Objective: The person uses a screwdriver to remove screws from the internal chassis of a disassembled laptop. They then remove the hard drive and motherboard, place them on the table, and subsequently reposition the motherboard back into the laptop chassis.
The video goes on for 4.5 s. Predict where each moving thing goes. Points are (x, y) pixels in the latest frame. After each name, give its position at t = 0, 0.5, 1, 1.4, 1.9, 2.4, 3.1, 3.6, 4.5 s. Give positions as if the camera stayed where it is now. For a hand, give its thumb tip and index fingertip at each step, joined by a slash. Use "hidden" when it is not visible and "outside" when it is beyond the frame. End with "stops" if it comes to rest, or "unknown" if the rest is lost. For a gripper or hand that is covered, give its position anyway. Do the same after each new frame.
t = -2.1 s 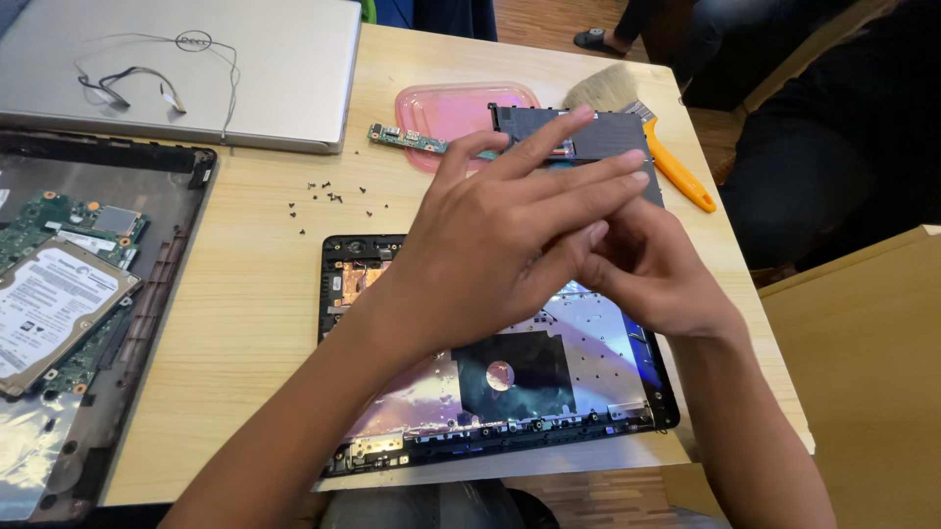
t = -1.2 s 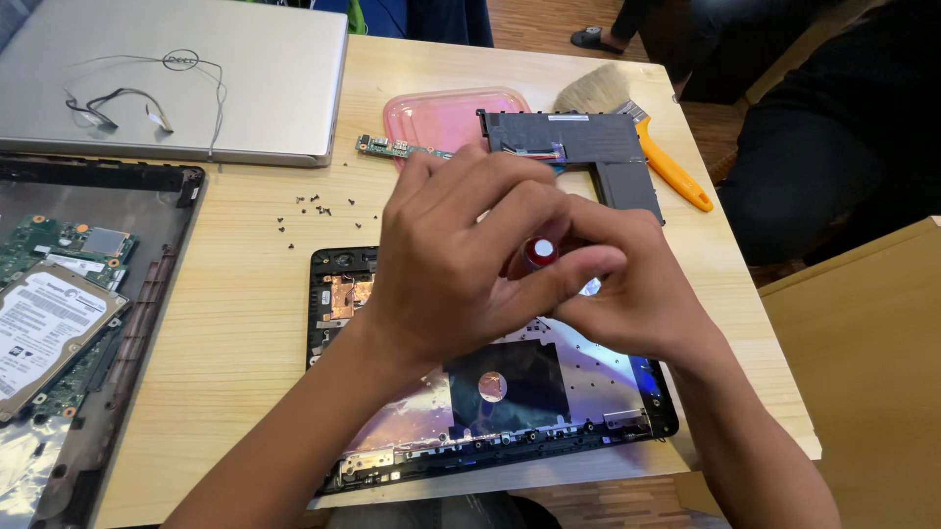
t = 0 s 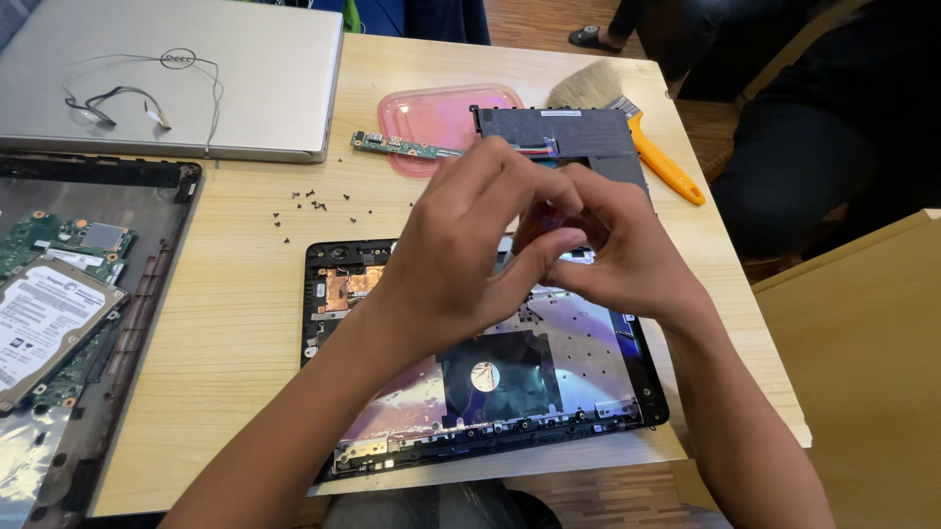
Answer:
red-handled screwdriver: (550, 223) (536, 209) (542, 204) (622, 145) (615, 145) (548, 183) (550, 190) (548, 188) (557, 185)
left hand: (578, 226)/(565, 204) (558, 226)/(560, 184) (544, 217)/(541, 198) (460, 164)/(467, 149) (354, 175)/(363, 178) (346, 206)/(351, 216) (330, 180)/(340, 189) (264, 193)/(269, 206) (498, 273)/(502, 267)
right hand: (531, 258)/(536, 229) (529, 242)/(527, 240) (512, 243)/(518, 212) (612, 141)/(623, 125) (596, 136)/(628, 126) (518, 188)/(528, 167) (528, 190)/(537, 169) (527, 189)/(537, 169) (535, 183)/(550, 164)

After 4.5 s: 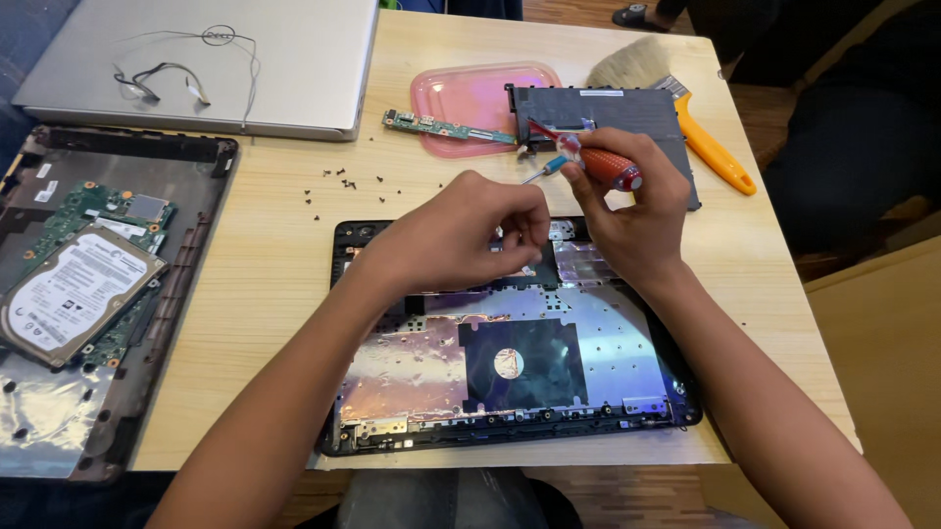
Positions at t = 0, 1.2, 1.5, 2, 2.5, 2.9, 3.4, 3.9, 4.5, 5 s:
red-handled screwdriver: (594, 160) (593, 161) (591, 161) (589, 164) (589, 164) (589, 166) (590, 164) (624, 145) (699, 164) (657, 193)
left hand: (527, 251)/(532, 246) (552, 289)/(545, 285) (546, 281)/(541, 278) (556, 284)/(545, 279) (546, 274)/(540, 281) (545, 273)/(543, 285) (552, 281)/(545, 267) (556, 277)/(544, 252) (554, 278)/(537, 254) (543, 269)/(541, 253)
right hand: (571, 159)/(587, 138) (567, 162)/(585, 138) (567, 164)/(582, 140) (562, 166)/(579, 143) (564, 164)/(579, 142) (560, 165)/(580, 147) (562, 164)/(581, 145) (603, 144)/(624, 128) (688, 139)/(685, 154) (633, 175)/(633, 184)

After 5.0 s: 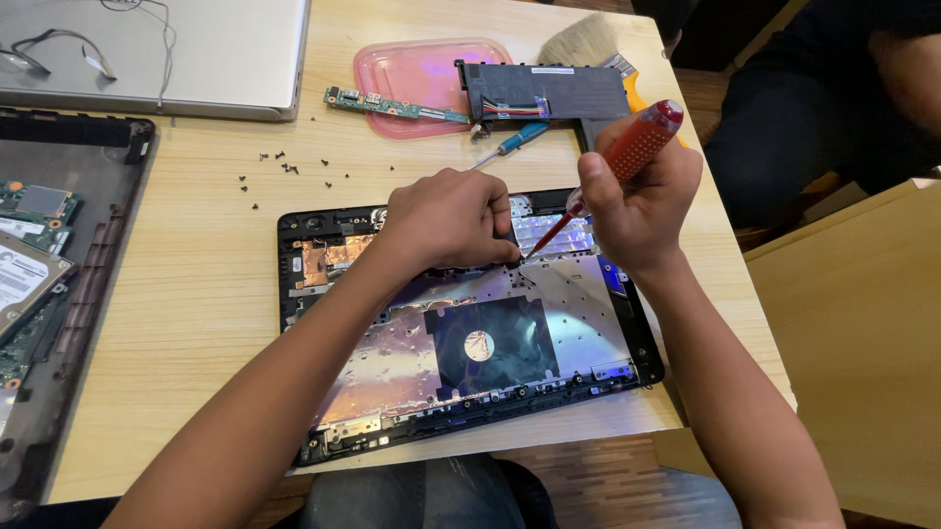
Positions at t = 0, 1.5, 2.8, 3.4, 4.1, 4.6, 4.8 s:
red-handled screwdriver: (613, 169) (577, 181) (583, 177) (555, 177) (563, 191) (574, 189) (562, 188)
left hand: (503, 251)/(500, 234) (515, 203)/(526, 193) (598, 179)/(608, 138) (611, 173)/(558, 146) (605, 184)/(566, 169) (614, 187)/(572, 168) (603, 174)/(566, 162)
right hand: (590, 151)/(590, 160) (537, 184)/(562, 184) (528, 225)/(563, 196) (526, 215)/(566, 167) (573, 189)/(561, 182) (537, 228)/(602, 183) (577, 202)/(544, 172)

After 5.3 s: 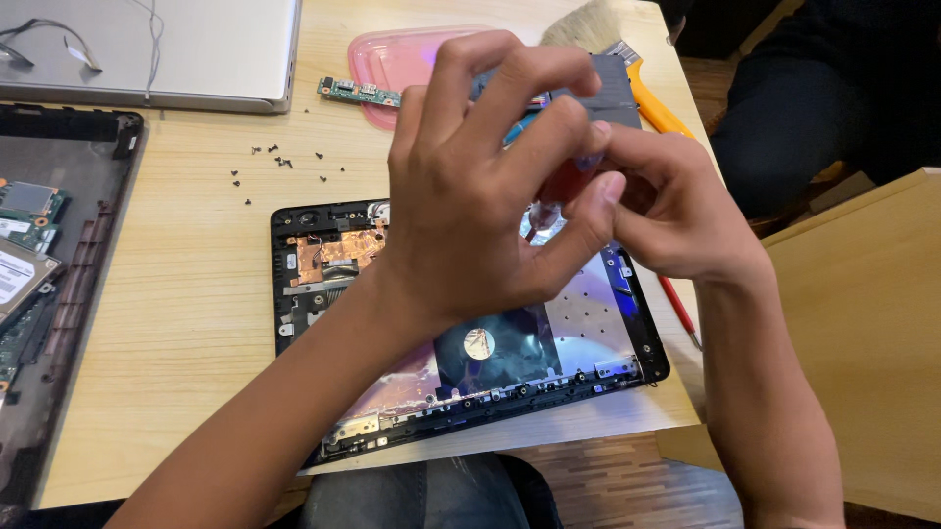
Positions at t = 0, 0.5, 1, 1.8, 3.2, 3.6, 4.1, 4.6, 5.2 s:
red-handled screwdriver: (566, 179) (555, 174) (631, 102) (586, 119) (585, 128) (585, 128) (592, 124) (610, 118) (607, 120)
left hand: (608, 176)/(570, 154) (596, 165)/(557, 146) (267, 52)/(274, 82) (222, 172)/(218, 170) (444, 258)/(423, 267) (422, 248)/(426, 271) (412, 245)/(427, 265) (413, 247)/(428, 271) (441, 271)/(427, 244)
right hand: (584, 186)/(560, 194) (550, 194)/(552, 176) (600, 110)/(654, 87) (554, 128)/(597, 100) (549, 140)/(597, 110) (549, 142)/(598, 107) (558, 136)/(606, 104) (573, 124)/(624, 95) (569, 128)/(621, 96)

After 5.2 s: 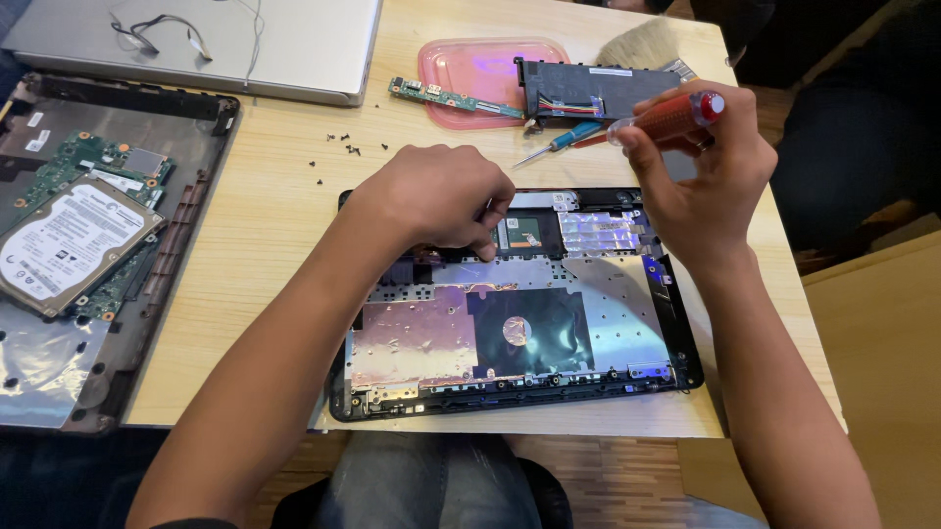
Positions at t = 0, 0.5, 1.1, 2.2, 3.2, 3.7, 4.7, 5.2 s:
red-handled screwdriver: (656, 122) (640, 136) (611, 148) (584, 176) (577, 181) (490, 139) (534, 151) (513, 164)
left hand: (482, 257)/(473, 230) (483, 258)/(479, 229) (497, 261)/(490, 205) (479, 253)/(465, 216) (478, 253)/(465, 217) (549, 150)/(530, 126) (572, 181)/(604, 86) (536, 142)/(576, 98)
right hand: (619, 128)/(671, 100) (604, 142)/(654, 111) (586, 159)/(634, 128) (561, 187)/(589, 158) (552, 194)/(577, 164) (493, 187)/(512, 147) (506, 182)/(532, 153) (497, 194)/(518, 128)

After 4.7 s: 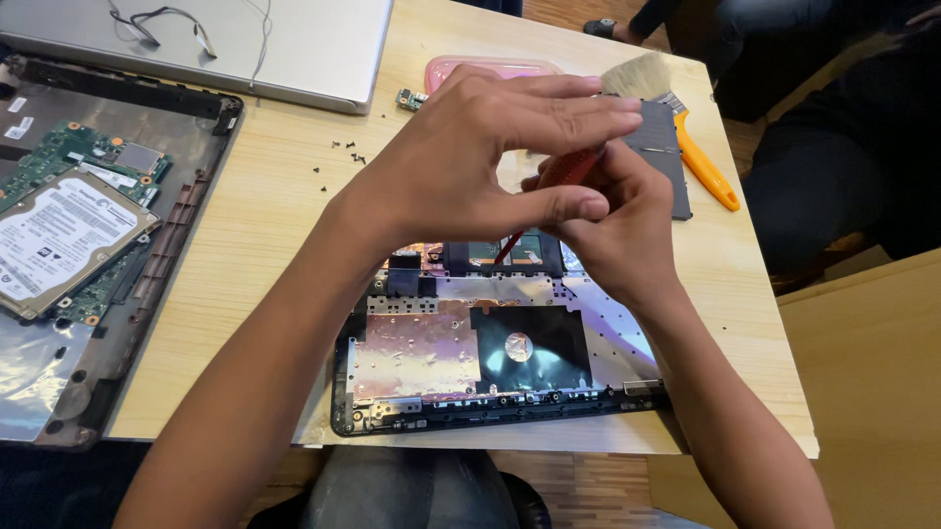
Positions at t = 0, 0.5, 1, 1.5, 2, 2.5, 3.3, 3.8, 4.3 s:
red-handled screwdriver: (559, 179) (542, 191) (534, 190) (533, 209) (554, 174) (546, 178) (529, 198) stops
left hand: (602, 212)/(638, 125) (576, 175)/(616, 136) (578, 171)/(618, 137) (566, 169)/(626, 145) (568, 176)/(651, 88) (552, 157)/(604, 139) (550, 166)/(566, 144) (558, 177)/(611, 152) (534, 180)/(599, 178)
right hand: (524, 205)/(552, 179) (519, 217)/(542, 155) (524, 221)/(519, 188) (502, 248)/(523, 224) (541, 212)/(540, 217) (547, 221)/(525, 149) (507, 231)/(523, 224) (505, 244)/(542, 208) (523, 231)/(519, 235)

